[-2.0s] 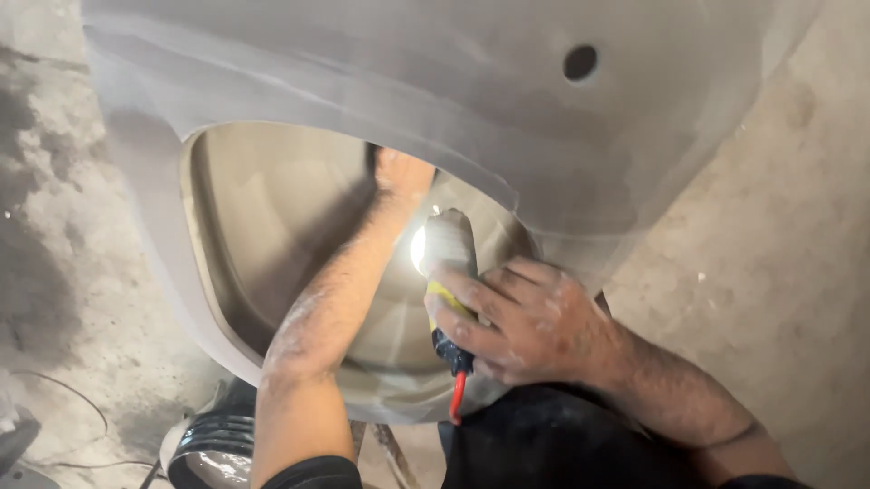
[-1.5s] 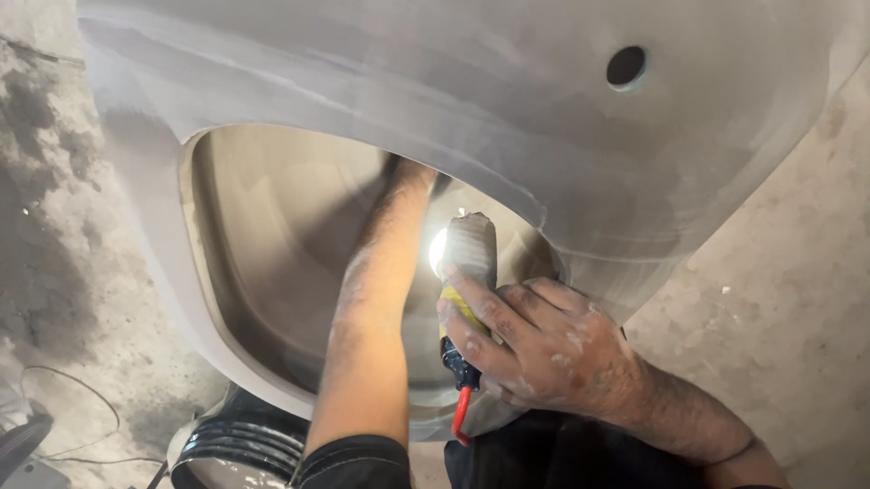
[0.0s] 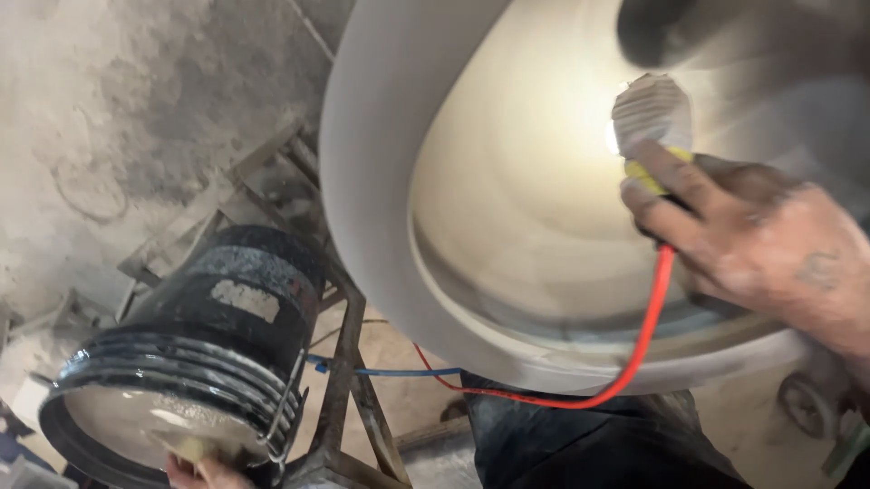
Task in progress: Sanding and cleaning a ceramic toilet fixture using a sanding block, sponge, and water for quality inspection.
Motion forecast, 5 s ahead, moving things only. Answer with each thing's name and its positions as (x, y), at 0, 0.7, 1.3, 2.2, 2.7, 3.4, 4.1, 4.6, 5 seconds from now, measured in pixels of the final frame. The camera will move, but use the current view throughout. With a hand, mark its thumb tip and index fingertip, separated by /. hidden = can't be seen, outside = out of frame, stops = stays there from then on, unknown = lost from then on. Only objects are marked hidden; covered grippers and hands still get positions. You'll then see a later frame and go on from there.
handheld work lamp with red cord: (655, 152) (719, 149) (657, 183) (755, 165) (704, 179) (648, 194) (670, 184) (667, 177) (636, 168)
yellow sponge: hidden (212, 415) hidden hidden hidden hidden outside (554, 2) (587, 5)
right hand: (675, 227)/(639, 191) (721, 219)/(689, 182) (698, 266)/(652, 208) (732, 276)/(731, 223) unknown

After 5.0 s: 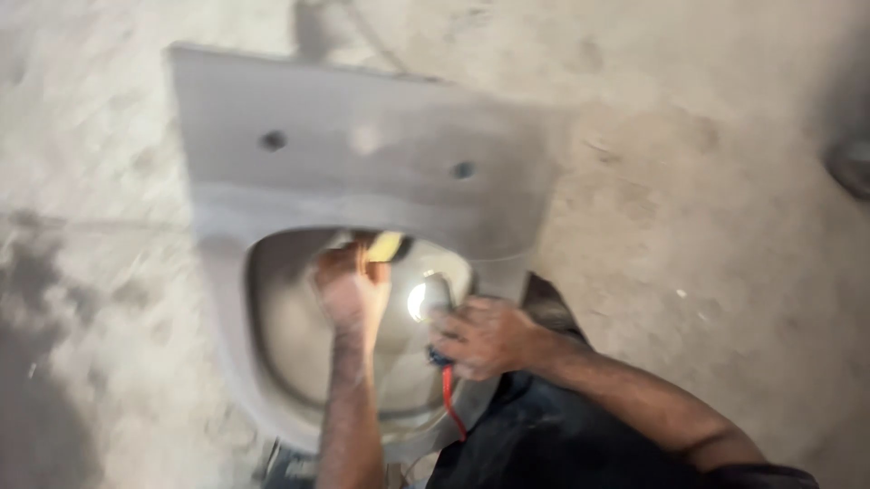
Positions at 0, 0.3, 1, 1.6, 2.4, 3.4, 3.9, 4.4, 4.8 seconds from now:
handheld work lamp with red cord: (435, 312) (395, 310) (408, 314) (425, 318) (422, 319) (433, 314) (487, 191) (438, 301) (420, 316)
yellow sponge: (379, 247) hidden hidden (338, 298) (402, 215) outside outside outside (370, 258)
left hand: (381, 257)/(370, 251) (447, 228)/(440, 209) (515, 233)/(512, 214) (317, 322)/(324, 287) (405, 224)/(389, 210) outside outside outside (367, 279)/(354, 253)
right hand: (456, 363)/(433, 337) (414, 370)/(408, 357) unknown

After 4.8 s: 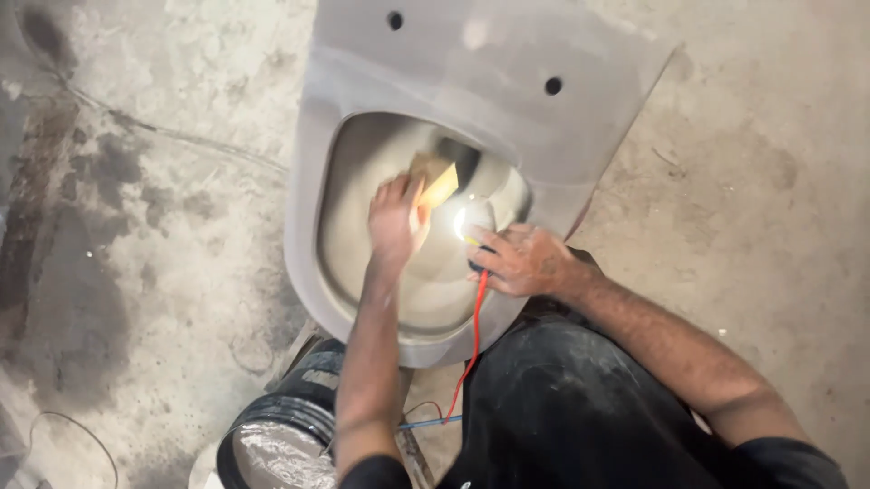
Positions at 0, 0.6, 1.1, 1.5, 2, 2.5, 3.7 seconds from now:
handheld work lamp with red cord: (476, 231) (484, 216) (472, 225) (466, 229) (470, 227) (465, 243) (473, 254)
yellow sponge: (434, 182) (415, 192) (399, 201) (386, 208) (423, 161) (429, 147) hidden
left hand: (424, 202)/(421, 172) (465, 170)/(463, 165) (450, 198)/(448, 200) (383, 238)/(383, 207) (433, 182)/(427, 169) (441, 163)/(431, 153) (460, 192)/(457, 194)
right hand: (475, 275)/(473, 250) (480, 262)/(478, 232) (474, 270)/(470, 242) (471, 276)/(465, 248) (479, 271)/(464, 242) (485, 281)/(465, 257) (490, 286)/(473, 262)

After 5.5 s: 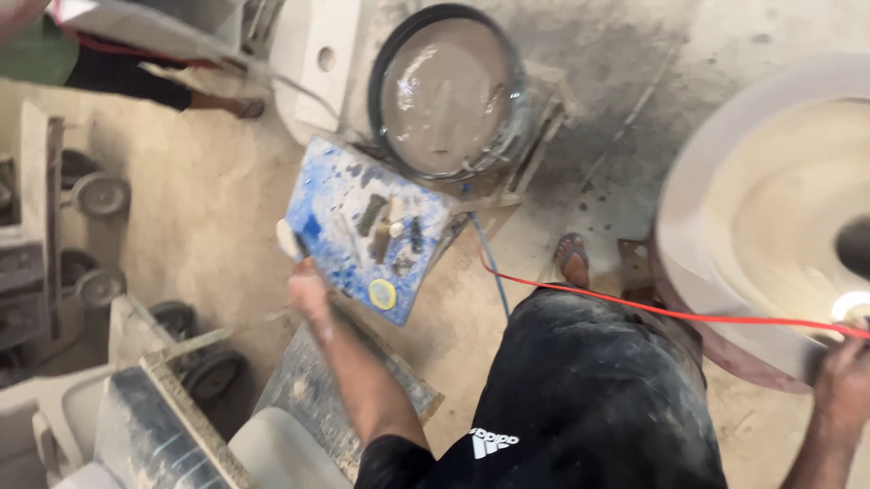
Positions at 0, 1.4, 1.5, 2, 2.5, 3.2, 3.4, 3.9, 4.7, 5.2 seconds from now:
handheld work lamp with red cord: hidden (831, 315) (831, 318) (823, 317) (827, 317) (805, 318) (805, 317) (806, 294) (818, 302) (821, 321)
yellow-handled scraping knife: (302, 251) (779, 234) (756, 249) (756, 248) (787, 250) (814, 268) (839, 242) (500, 223) (316, 300) (316, 300)
blue air hose with nozzle: (473, 215) (473, 215) (473, 215) (473, 215) (473, 215) (473, 215) (473, 215) (473, 215) (473, 215) (463, 276)
left hand: (312, 258)/(310, 266) (796, 236)/(782, 244) (784, 242)/(767, 251) (777, 254)/(763, 249) (798, 256)/(788, 251) (798, 269)/(797, 265) (833, 245)/(827, 235) (504, 244)/(495, 230) (451, 273)/(448, 263) (453, 274)/(455, 275)

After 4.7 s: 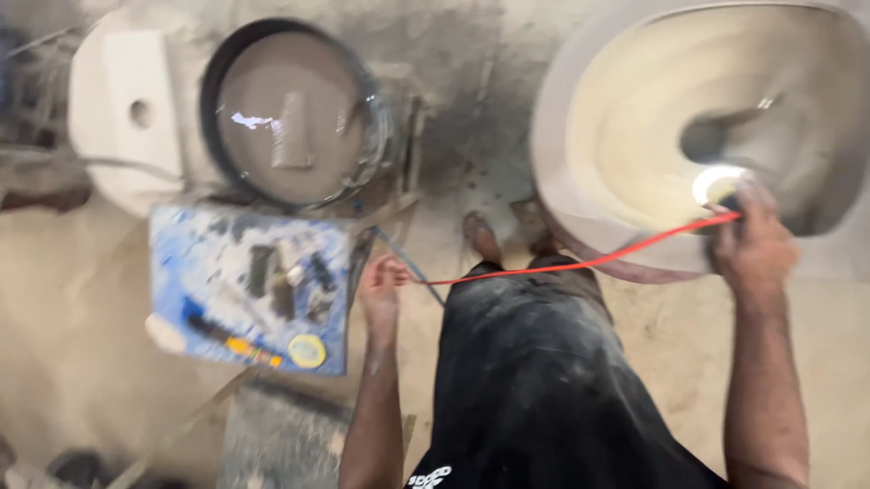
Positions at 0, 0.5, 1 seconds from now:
handheld work lamp with red cord: (723, 194) (732, 210) (730, 214)
blue air hose with nozzle: (390, 246) (385, 266) (499, 215)
left hand: (384, 266)/(377, 258) (387, 267)/(389, 268) (500, 263)/(499, 230)
right hand: (728, 217)/(744, 197) (704, 243)/(729, 213) (695, 246)/(720, 215)

